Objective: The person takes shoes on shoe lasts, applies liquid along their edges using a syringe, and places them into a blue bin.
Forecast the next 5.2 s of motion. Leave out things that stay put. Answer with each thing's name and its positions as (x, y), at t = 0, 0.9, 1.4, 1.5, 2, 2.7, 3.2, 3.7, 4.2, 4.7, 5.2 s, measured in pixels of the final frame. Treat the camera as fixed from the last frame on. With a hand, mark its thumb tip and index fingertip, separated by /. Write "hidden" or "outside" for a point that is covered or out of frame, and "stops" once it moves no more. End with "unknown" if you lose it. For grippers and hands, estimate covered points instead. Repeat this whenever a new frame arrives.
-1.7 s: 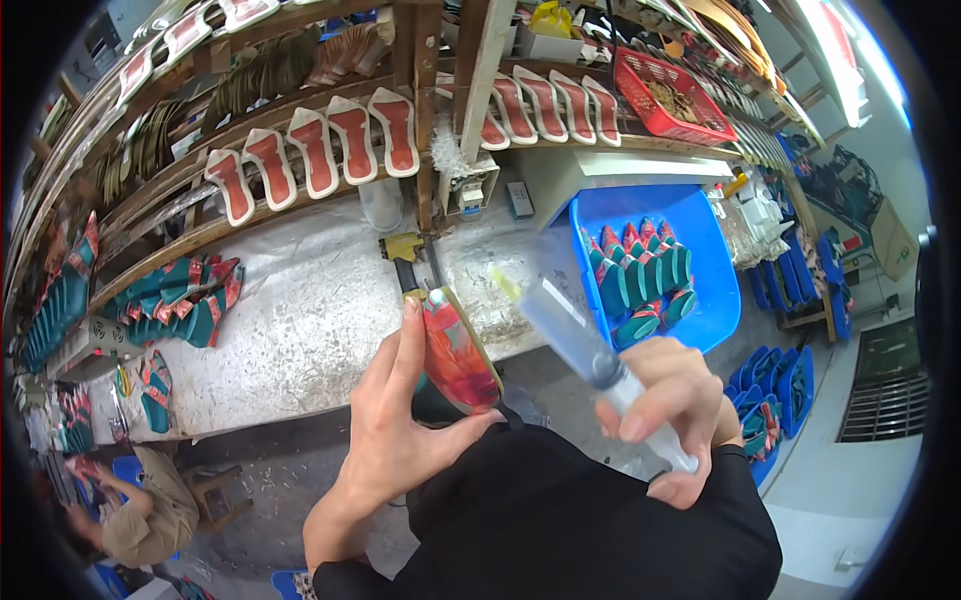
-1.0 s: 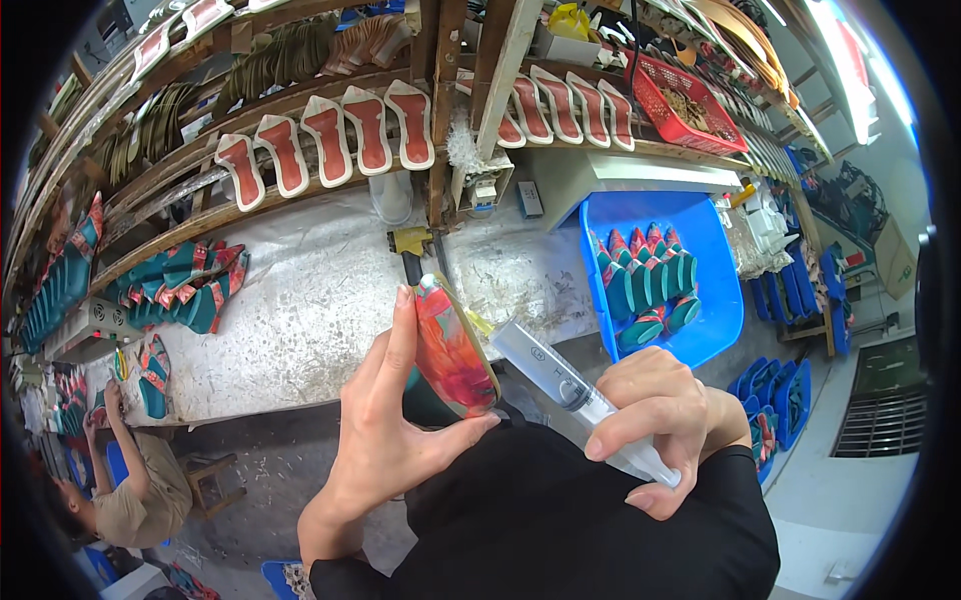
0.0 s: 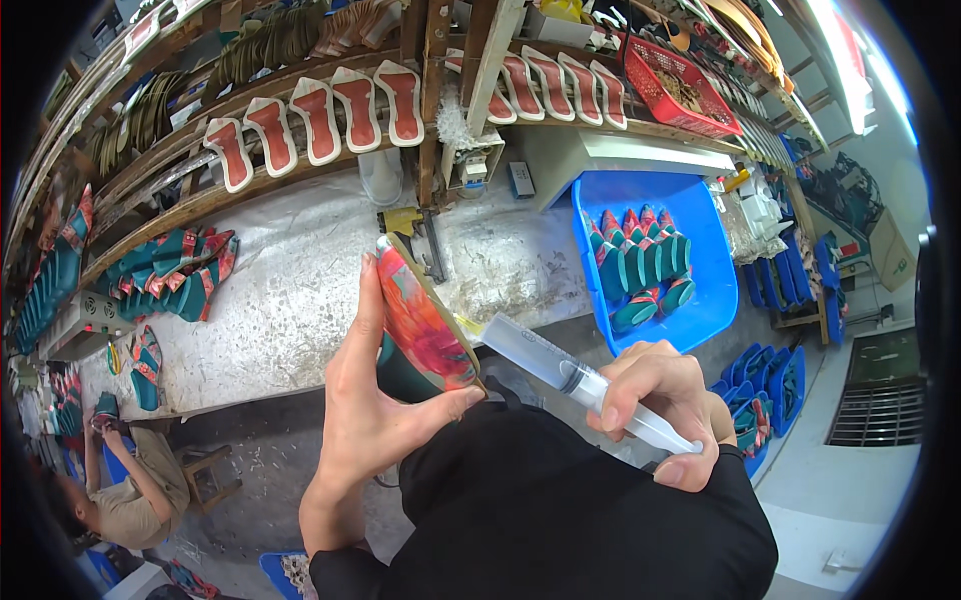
clear plastic syringe: (578, 381) (569, 385) (565, 378) (564, 378) (551, 387) (554, 393) (561, 397) (570, 401) (585, 390) (558, 397) (549, 392)
floral shoe on teal last: (425, 330) (401, 330) (396, 323) (398, 322) (394, 338) (392, 345) (385, 340) (385, 330) (404, 327) (397, 334) (394, 322)
left hand: (469, 391)/(366, 256) (451, 369)/(344, 244) (440, 347)/(347, 237) (437, 342)/(350, 237) (398, 324)/(350, 248) (394, 318)/(350, 251) (382, 314)/(336, 252) (377, 308)/(338, 248) (400, 315)/(350, 242) (403, 319)/(354, 248) (396, 315)/(346, 244)
right hand: (665, 476)/(607, 417) (666, 466)/(598, 413) (659, 458)/(595, 403) (657, 457)/(593, 402) (645, 458)/(579, 410) (651, 457)/(584, 412) (662, 451)/(590, 412) (671, 447)/(600, 414) (693, 458)/(620, 412) (649, 471)/(585, 423) (645, 462)/(573, 413)

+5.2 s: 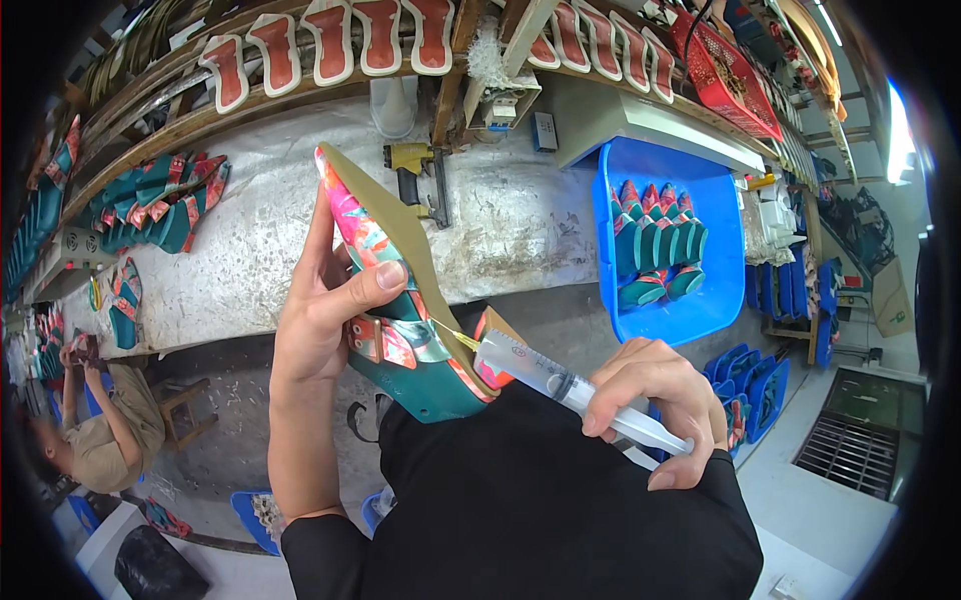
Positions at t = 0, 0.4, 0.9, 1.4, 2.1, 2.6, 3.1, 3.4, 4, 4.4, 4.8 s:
clear plastic syringe: (571, 390) (613, 292) (731, 299) (765, 355) (757, 332) (726, 281) (383, 217) (283, 197) (298, 164) (655, 213) (800, 337)
floral shoe on teal last: (402, 294) (349, 263) (356, 256) (665, 290) (616, 212) stops
floral shoe on teal last: (125, 303) (125, 303) (125, 303) (125, 303) (125, 303) (125, 303) (125, 303) (135, 302) (155, 305) (346, 252) (765, 313)
left hand: (401, 273)/(347, 178) (368, 247)/(326, 204) (360, 282)/(339, 259) (635, 320)/(630, 283) (605, 231)/(594, 201) (523, 277)/(505, 242) (136, 327)/(151, 328) (120, 319)/(142, 299) (139, 343)/(154, 300) (361, 323)/(349, 237) (658, 347)/(720, 309)
right hand: (660, 484)/(597, 421) (694, 388)/(629, 295) (742, 359)/(730, 306) (751, 382)/(763, 359) (752, 363)/(754, 333) (745, 325)/(721, 273) (382, 270)/(409, 196) (260, 259)/(313, 185) (273, 248)/(330, 150) (741, 364)/(673, 228) (841, 380)/(826, 354)

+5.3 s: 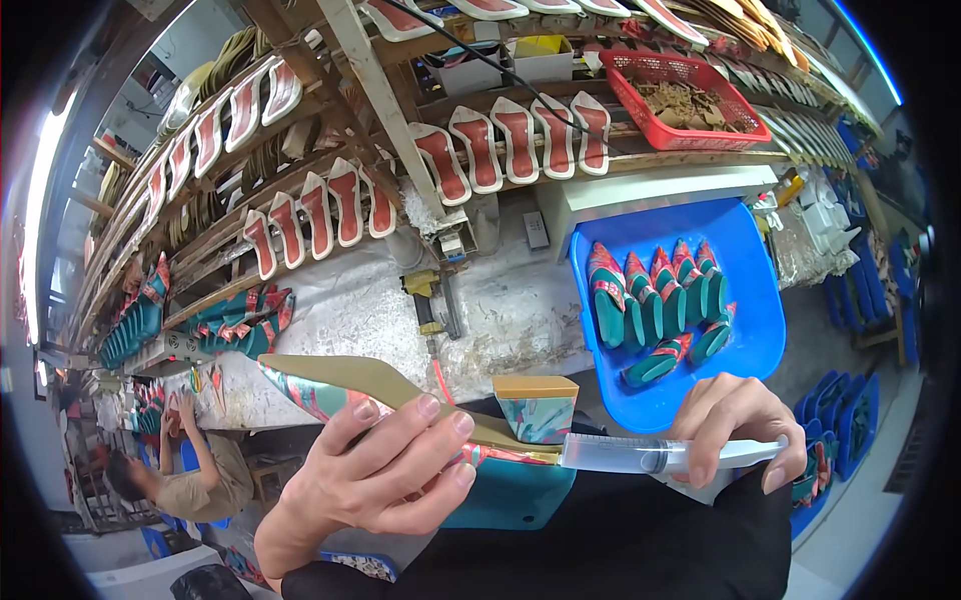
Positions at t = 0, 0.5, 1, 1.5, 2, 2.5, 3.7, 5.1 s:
clear plastic syringe: (664, 456) (633, 445) (526, 475) (371, 456) (352, 423) (364, 439) (382, 466) (400, 473)
floral shoe on teal last: (443, 438) (386, 433) (335, 451) (296, 418) (273, 395) (272, 393) (259, 392) (281, 385)
left hand: (441, 454)/(458, 471) (389, 447)/(386, 450) (345, 442)/(301, 426) (359, 456)/(353, 428) (300, 443)/(303, 363) (286, 437)/(301, 355) (269, 437)/(275, 356) (264, 403)/(272, 351)
right hand: (775, 481)/(703, 473) (754, 467)/(677, 464) (677, 530)/(572, 510) (462, 544)/(389, 489) (405, 504)/(360, 447) (407, 523)/(371, 464) (428, 554)/(391, 496) (447, 557)/(408, 502)

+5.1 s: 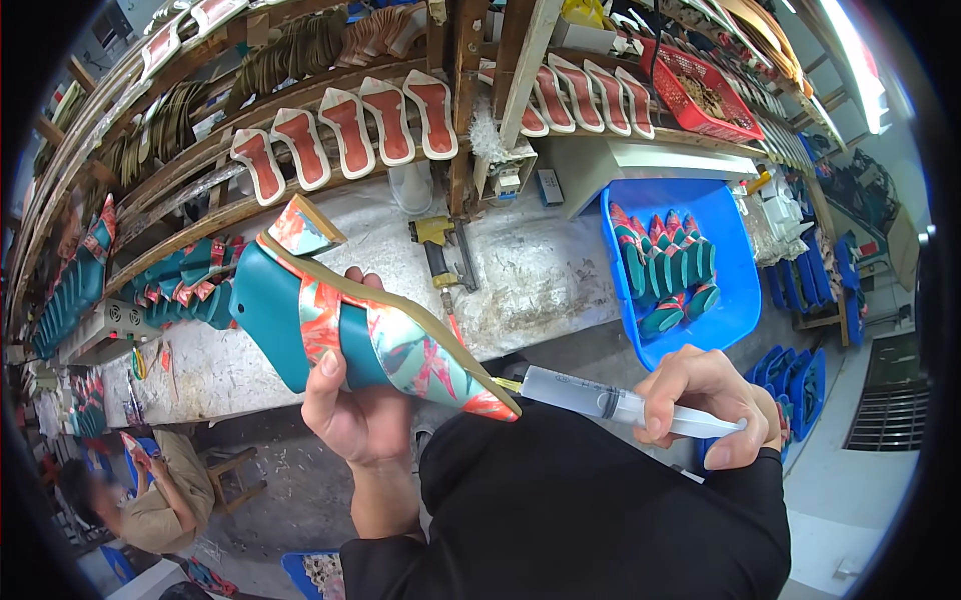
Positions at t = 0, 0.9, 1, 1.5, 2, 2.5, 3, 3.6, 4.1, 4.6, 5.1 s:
clear plastic syringe: (619, 405) (627, 412) (637, 408) (592, 304) (538, 319) (613, 255) (616, 209) (644, 340) (617, 361) stops
floral shoe on teal last: (360, 327) (351, 317) (348, 318) (405, 326) (422, 317) (489, 305) (537, 283) (503, 306) (495, 311) (491, 314) (478, 302)
left hand: (336, 360)/(324, 280) (304, 327)/(302, 285) (300, 329)/(299, 287) (399, 375)/(384, 273) (389, 356)/(390, 280) (441, 304)/(468, 284) (541, 338)/(515, 271) (528, 361)/(474, 232) (528, 375)/(465, 237) (527, 379)/(456, 244) (522, 364)/(439, 232)
right hand: (716, 465)/(654, 429) (717, 469)/(659, 433) (724, 467)/(669, 426) (595, 463)/(604, 351) (542, 442)/(538, 355) (528, 350)/(597, 271) (552, 287)/(600, 213) (679, 452)/(660, 375) (653, 459)/(631, 402) (685, 467)/(648, 399) (692, 457)/(645, 396)

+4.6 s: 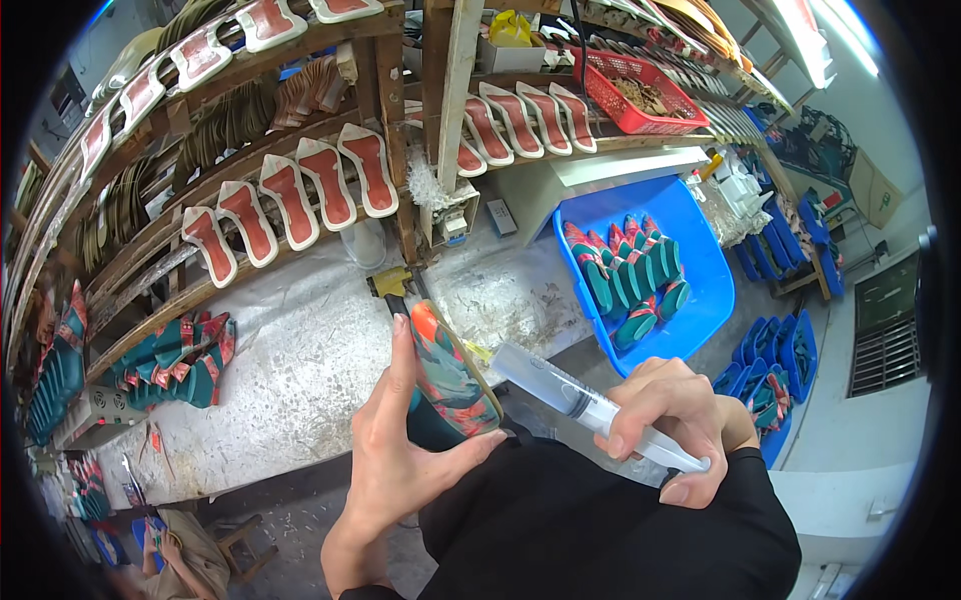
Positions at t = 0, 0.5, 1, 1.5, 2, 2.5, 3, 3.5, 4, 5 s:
clear plastic syringe: (589, 408) (585, 409) (578, 408) (569, 411) (556, 419) (555, 420) (587, 415) (686, 362) (762, 309) (644, 259)
floral shoe on teal last: (447, 379) (433, 369) (424, 369) (414, 370) (410, 380) (406, 380) (423, 358) (556, 296) (622, 257) (612, 263)
left hand: (496, 434)/(400, 317) (488, 421)/(382, 306) (472, 399)/(366, 290) (445, 381)/(362, 285) (409, 364)/(353, 290) (395, 353)/(353, 289) (404, 326)/(368, 275) (542, 257)/(487, 225) (633, 237)/(597, 215) (355, 369)/(341, 367)
right hand: (666, 499)/(615, 444) (673, 485)/(613, 438) (669, 472)/(609, 431) (662, 475)/(601, 432) (652, 477)/(587, 436) (654, 476)/(587, 435) (690, 458)/(621, 425) (763, 387)/(711, 366) (797, 336)/(769, 314) (698, 292)/(652, 251)

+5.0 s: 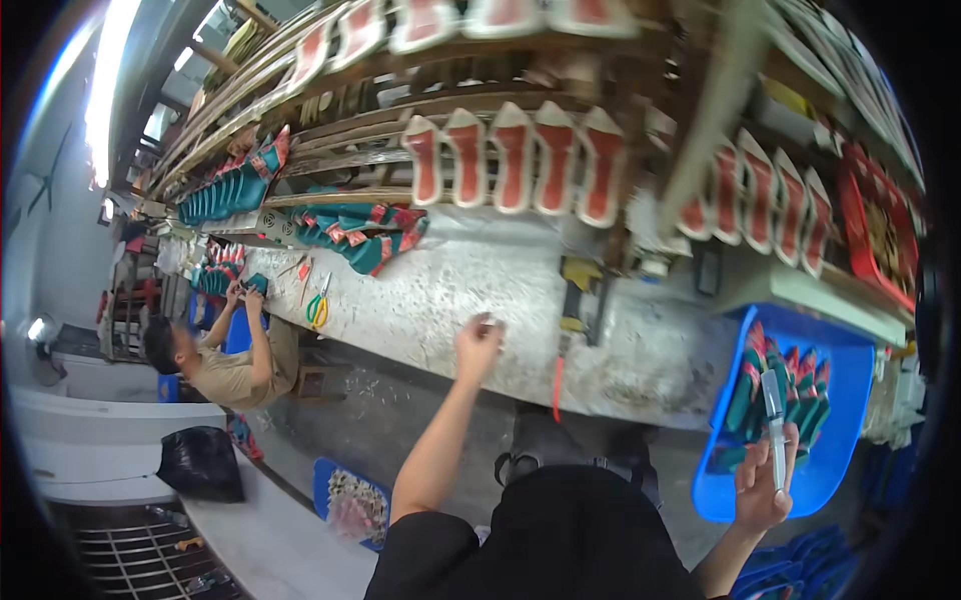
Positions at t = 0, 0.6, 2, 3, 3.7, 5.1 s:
clear plastic syringe: (776, 424) (571, 343) (835, 516) (813, 576) (799, 568) outside
floral shoe on teal last: (387, 247) hidden (620, 458) (697, 466) (667, 478) (694, 543)
left hand: (501, 326)/(492, 317) (355, 219)/(344, 219) (638, 465)/(634, 426) (718, 545)/(743, 476) (691, 555)/(718, 482) (719, 563)/(752, 552)
right hand: (781, 497)/(791, 421) (553, 409)/(582, 342) (791, 567)/(832, 521) outside/(808, 577) outside/(797, 573) outside

